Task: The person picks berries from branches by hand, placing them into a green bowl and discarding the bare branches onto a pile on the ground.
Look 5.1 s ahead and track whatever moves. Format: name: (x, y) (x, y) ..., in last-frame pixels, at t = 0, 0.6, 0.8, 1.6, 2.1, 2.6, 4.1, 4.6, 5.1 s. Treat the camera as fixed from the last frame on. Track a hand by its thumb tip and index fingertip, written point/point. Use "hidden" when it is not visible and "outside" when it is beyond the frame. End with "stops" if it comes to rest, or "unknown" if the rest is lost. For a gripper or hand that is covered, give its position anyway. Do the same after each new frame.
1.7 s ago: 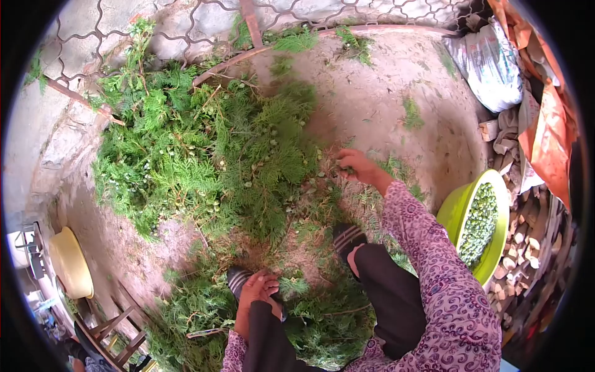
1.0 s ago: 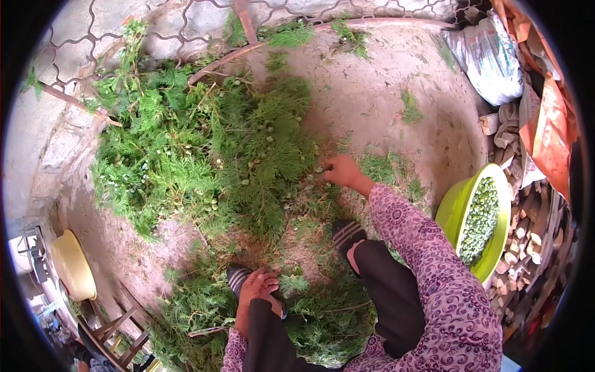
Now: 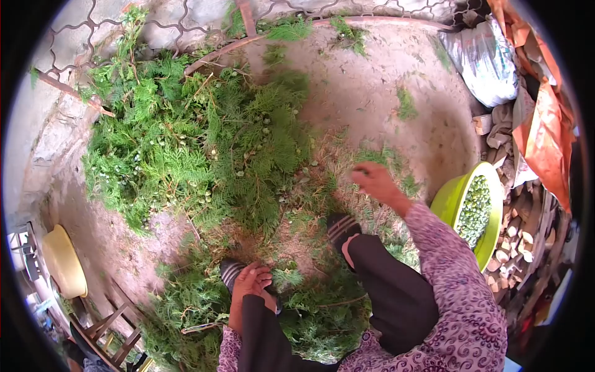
right hand: (353, 175)/(354, 173) (395, 199)/(396, 178) (315, 212)/(313, 188) (375, 170)/(377, 166) (317, 222)/(312, 208) (310, 222)/(306, 213) (304, 206)/(299, 204) (293, 211)/(294, 209) (290, 228)/(288, 220)

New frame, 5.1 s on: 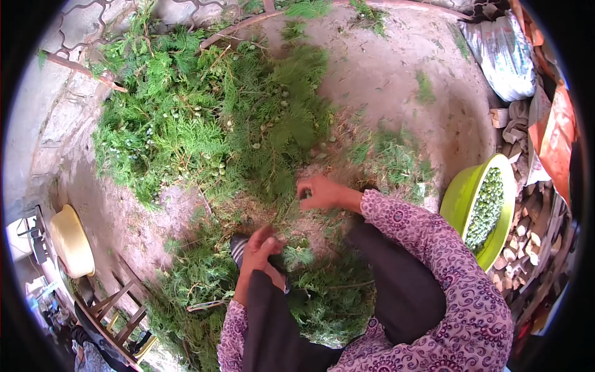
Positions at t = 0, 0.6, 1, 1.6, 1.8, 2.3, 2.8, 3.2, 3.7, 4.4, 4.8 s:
green cypress branch with berries: (276, 127) (276, 127) (276, 127) (276, 127) (276, 127) (276, 127) (276, 127) (276, 125) (288, 136) (305, 134) (305, 134)
left hand: (271, 239)/(270, 226) (306, 253)/(307, 253) (304, 263)/(302, 249) (300, 260)/(297, 247) stops
right hand: (305, 204)/(304, 195) (314, 221)/(311, 219) (309, 205)/(306, 196) (465, 172)/(463, 169) (486, 198)/(492, 183) (334, 148)/(331, 140) (333, 127)/(334, 133) (291, 146)/(304, 144) (315, 224)/(318, 216) (360, 102)/(362, 100) (342, 119)/(349, 119)

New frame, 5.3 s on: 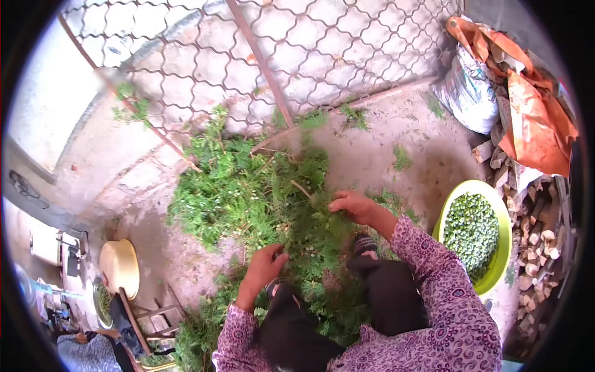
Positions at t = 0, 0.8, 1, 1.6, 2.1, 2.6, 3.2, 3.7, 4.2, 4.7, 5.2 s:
green cypress branch with berries: (316, 223) (299, 261) (302, 249) (304, 218) (259, 244) (259, 241) (267, 232) (267, 241) (273, 249) (282, 247) (272, 240)
left hand: (287, 256)/(281, 246) (281, 235)/(286, 232) (287, 236)/(293, 232) (287, 226)/(284, 220) (219, 232)/(228, 229) (211, 239)/(220, 232) (223, 237)/(234, 227) (221, 233)/(230, 223) (240, 231)/(249, 225) (278, 239)/(275, 238) (260, 239)/(261, 235)
right hand: (331, 204)/(330, 205) (293, 265)/(291, 252) (303, 240)/(302, 231) (315, 217)/(316, 206) (277, 271)/(272, 256) (278, 257)/(276, 240) (273, 268)/(273, 260) (284, 248)/(275, 246) (282, 242)/(287, 228) (283, 234)/(289, 225) (297, 228)/(296, 233)

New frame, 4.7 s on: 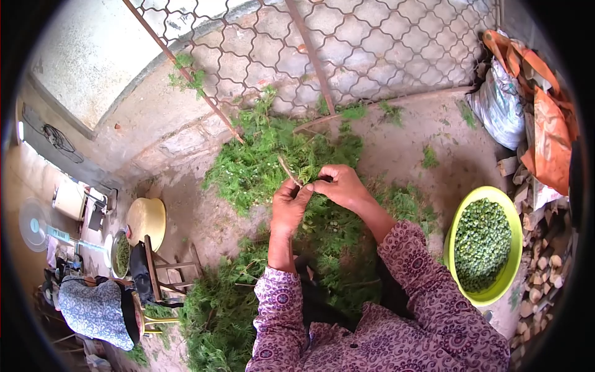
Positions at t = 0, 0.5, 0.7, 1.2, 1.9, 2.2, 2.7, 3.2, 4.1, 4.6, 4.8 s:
green cypress branch with berries: (311, 200) (304, 194) (299, 183) (295, 178) (299, 176) (298, 177) (293, 183) (295, 186) (312, 202) (298, 197) (292, 202)
handful of small green berries: hidden (336, 184) (337, 184) (329, 196) (318, 211) (314, 218) (319, 233) (328, 201) (338, 188) (344, 180) (338, 194)
left hand: (311, 186)/(308, 185) (296, 185)/(297, 183) (276, 181)/(275, 177) (270, 179)/(273, 175) (274, 179)/(279, 175) (271, 181)/(275, 178) (264, 183)/(270, 178) (261, 185)/(266, 180) (314, 184)/(304, 176) (280, 182)/(282, 181) (260, 187)/(265, 184)
right hand: (315, 184)/(321, 180) (328, 171)/(327, 175) (330, 170)/(330, 172) (310, 198)/(317, 192) (306, 196)/(309, 195) (303, 206)/(306, 214) (308, 227)/(298, 228) (322, 186)/(317, 191) (315, 196)/(315, 171) (336, 168)/(329, 167) (329, 183)/(327, 181)

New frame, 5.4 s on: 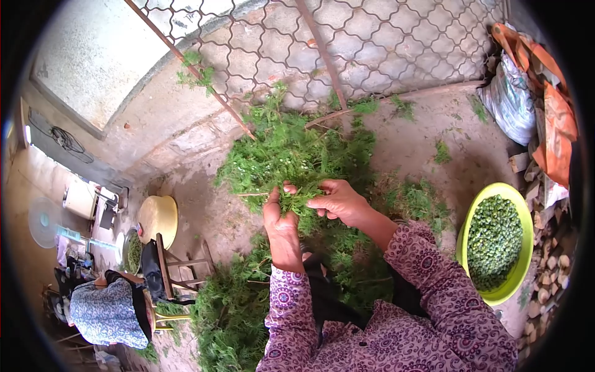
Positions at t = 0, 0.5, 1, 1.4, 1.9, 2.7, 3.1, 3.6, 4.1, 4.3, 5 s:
green cypress branch with berries: (299, 197) (295, 198) (300, 196) (303, 194) (301, 196) (308, 195) (308, 196) (312, 197) (311, 198) (304, 201) (306, 194)
handful of small green berries: hidden hidden (327, 221) (323, 224) (319, 228) hidden hidden hidden hidden (340, 185) hidden
left hand: (274, 186)/(282, 183) (275, 192)/(280, 185) (269, 194)/(271, 186) (279, 189)/(282, 183) (271, 191)/(275, 185) (287, 188)/(294, 180) (285, 186)/(295, 179) (287, 186)/(297, 181) (282, 186)/(291, 184) (273, 192)/(279, 188) (271, 186)/(282, 182)
right hand: (308, 202)/(309, 197) (302, 217)/(311, 224) (317, 215)/(312, 218) (307, 205)/(312, 208) (309, 219)/(308, 223) (321, 195)/(324, 193) (314, 201)/(315, 194) (316, 197)/(315, 194) (325, 181)/(326, 177) (335, 175)/(334, 172) (309, 201)/(311, 208)

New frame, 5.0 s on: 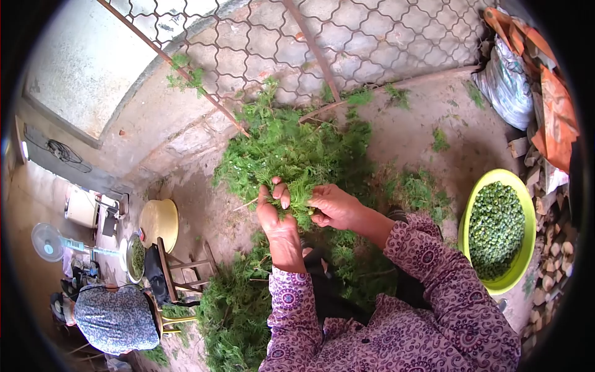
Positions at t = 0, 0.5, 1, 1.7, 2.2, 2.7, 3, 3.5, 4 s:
green cypress branch with berries: (297, 191) (299, 184) (298, 180) (305, 177) (327, 192) (327, 201) (339, 179) (340, 176) (326, 171)
left hand: (263, 185)/(273, 181) (260, 182)/(278, 177) (263, 182)/(279, 173) (253, 178)/(263, 180) (297, 177)/(310, 178) (313, 188)/(318, 183) (309, 170)/(302, 167) (327, 161)/(327, 176) (300, 166)/(304, 167)
right hand: (301, 199)/(303, 205) (307, 200)/(316, 207) (310, 198)/(310, 202) (495, 172)/(496, 166) (422, 156)/(419, 149) (345, 210)/(334, 204) (354, 182)/(351, 178) (345, 190)/(350, 174) (355, 166)/(357, 160)

